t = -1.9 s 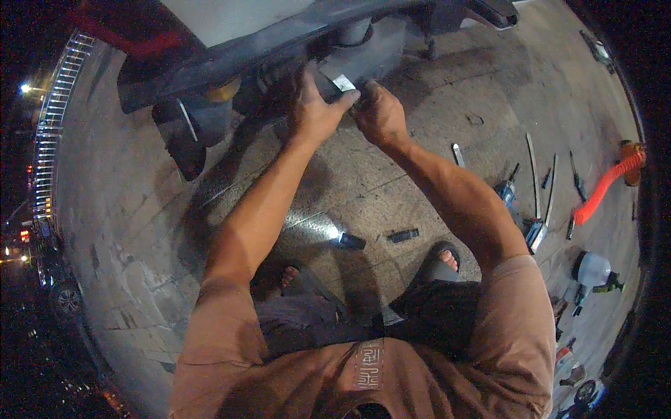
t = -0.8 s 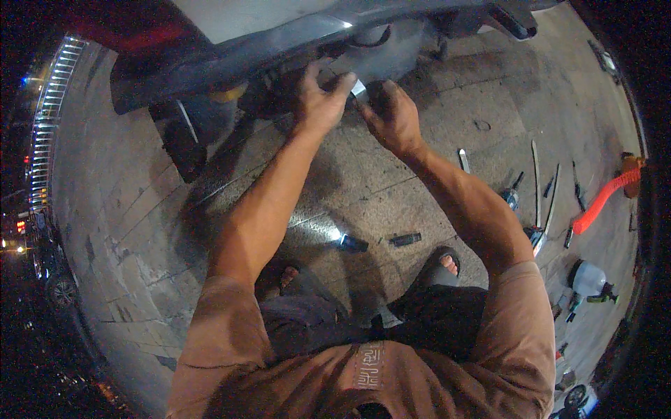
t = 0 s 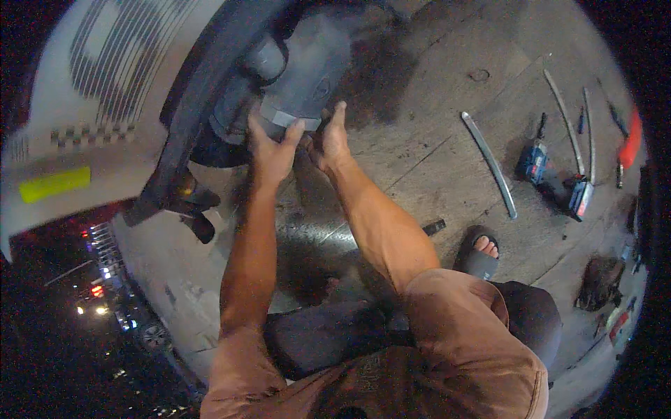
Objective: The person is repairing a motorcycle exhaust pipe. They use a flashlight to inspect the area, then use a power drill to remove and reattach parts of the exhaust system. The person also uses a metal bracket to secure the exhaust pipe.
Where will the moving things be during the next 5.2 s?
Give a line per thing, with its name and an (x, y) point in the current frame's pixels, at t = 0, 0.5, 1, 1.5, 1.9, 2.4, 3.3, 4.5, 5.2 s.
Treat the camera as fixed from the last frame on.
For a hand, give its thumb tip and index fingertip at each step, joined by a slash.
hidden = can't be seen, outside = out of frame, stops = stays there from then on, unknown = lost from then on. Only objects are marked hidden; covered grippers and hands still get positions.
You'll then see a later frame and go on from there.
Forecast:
left hand: (305, 123)/(268, 102) (339, 52)/(304, 40) (373, 75)/(342, 56) (381, 76)/(350, 58) (355, 62)/(318, 50) (350, 56)/(311, 39) (288, 56)/(279, 51) (308, 73)/(267, 64) (299, 77)/(267, 64)
right hand: (344, 105)/(314, 112) (362, 41)/(340, 51) (381, 72)/(368, 70) (383, 78)/(373, 73) (374, 47)/(350, 46) (367, 47)/(342, 47) (343, 52)/(320, 53) (327, 70)/(308, 78) (323, 65)/(305, 75)

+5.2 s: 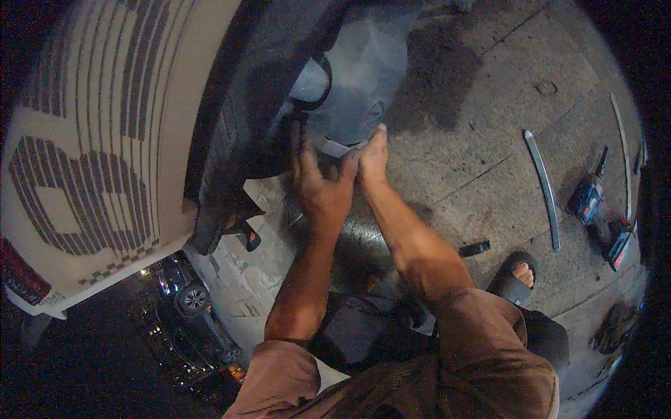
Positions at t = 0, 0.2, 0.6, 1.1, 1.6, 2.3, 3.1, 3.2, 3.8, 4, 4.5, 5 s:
left hand: (352, 155)/(307, 133) (353, 151)/(311, 125) (353, 141)/(306, 120) (339, 139)/(302, 114) (341, 134)/(314, 115) (319, 128)/(313, 119) (305, 142)/(297, 126) (306, 146)/(294, 128) (347, 161)/(309, 131) (371, 149)/(318, 123) (381, 144)/(328, 121) (330, 237)/(285, 218)
right hand: (384, 121)/(360, 122) (387, 117)/(361, 118) (380, 107)/(356, 110) (376, 104)/(350, 105) (356, 122)/(364, 112) (335, 136)/(352, 108) (325, 153)/(348, 118) (324, 155)/(347, 121) (368, 146)/(358, 133) (379, 139)/(367, 127) (385, 139)/(374, 129) (383, 233)/(385, 216)

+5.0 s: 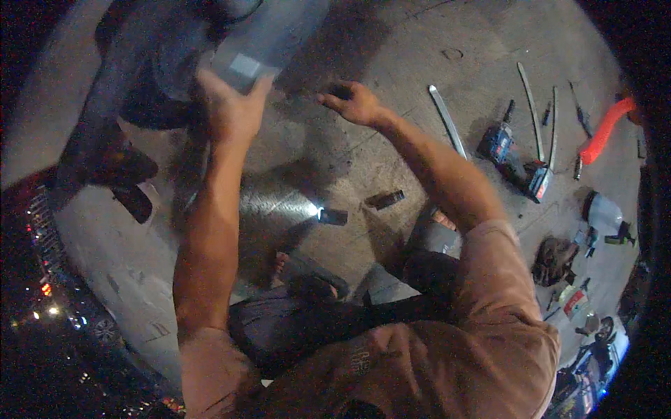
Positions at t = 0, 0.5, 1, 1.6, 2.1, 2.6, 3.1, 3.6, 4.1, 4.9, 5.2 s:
small black flashlight: (332, 217) (332, 217) (332, 217) (332, 217) (332, 217) (332, 217) (332, 217) hidden hidden (402, 246) (327, 289)
black impact socket: (389, 199) (389, 199) (389, 199) (389, 199) (389, 199) (389, 199) (389, 199) hidden hidden (495, 211) (493, 278)
left hand: (273, 70)/(213, 54) (195, 119)/(140, 110) (200, 114)/(137, 103) (219, 94)/(162, 75) (227, 71)/(173, 56) (252, 69)/(195, 48) (321, 78)/(269, 41) (416, 84)/(377, 54) (415, 124)/(376, 101) (412, 251)/(385, 243) (350, 287)/(321, 278)
right hand: (326, 102)/(323, 93) (345, 252)/(333, 233) (358, 244)/(345, 220) (295, 139)/(303, 122) (239, 51)/(263, 55) (286, 62)/(290, 58) (406, 168)/(403, 158) (423, 87)/(401, 78) (423, 125)/(408, 101) (495, 226)/(495, 215) (486, 282)/(501, 267)

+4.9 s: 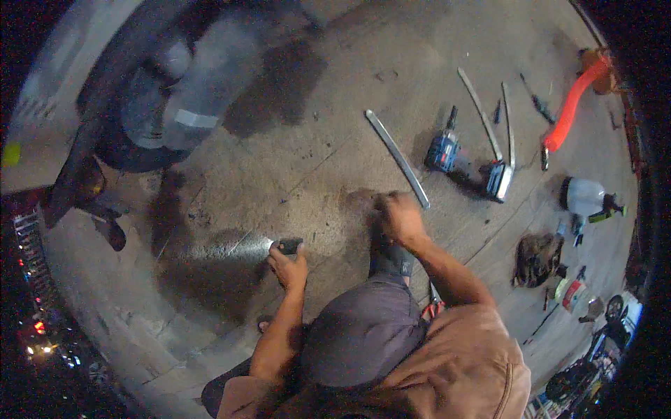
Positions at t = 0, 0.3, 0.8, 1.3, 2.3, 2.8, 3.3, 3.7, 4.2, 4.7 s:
small black flashlight: (288, 246) (225, 281) (231, 284) outside (371, 273) (417, 278) (435, 294) (450, 318) stops
black impact socket: (385, 203) (411, 232) (446, 216) stops
left hand: (302, 251)/(277, 246) (244, 281)/(222, 273) (193, 314)/(165, 293) outside (283, 273)/(263, 254) (303, 270)/(282, 252) (300, 273)/(280, 254) (100, 391)/(117, 390) outside (280, 224)/(263, 218)
right hand: (388, 219)/(386, 207) (368, 272)/(376, 253) (224, 293)/(229, 284) outside (350, 279)/(360, 270) (400, 285)/(409, 278) (418, 303)/(435, 295) unknown

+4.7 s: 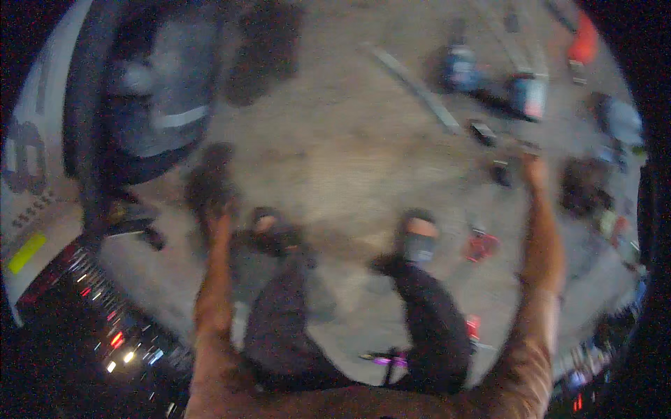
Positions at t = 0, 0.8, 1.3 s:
left hand: (221, 206)/(210, 204) (102, 188)/(99, 197) (119, 198)/(111, 199)
right hand: (514, 158)/(520, 159) (260, 166)/(259, 158) (152, 193)/(151, 188)

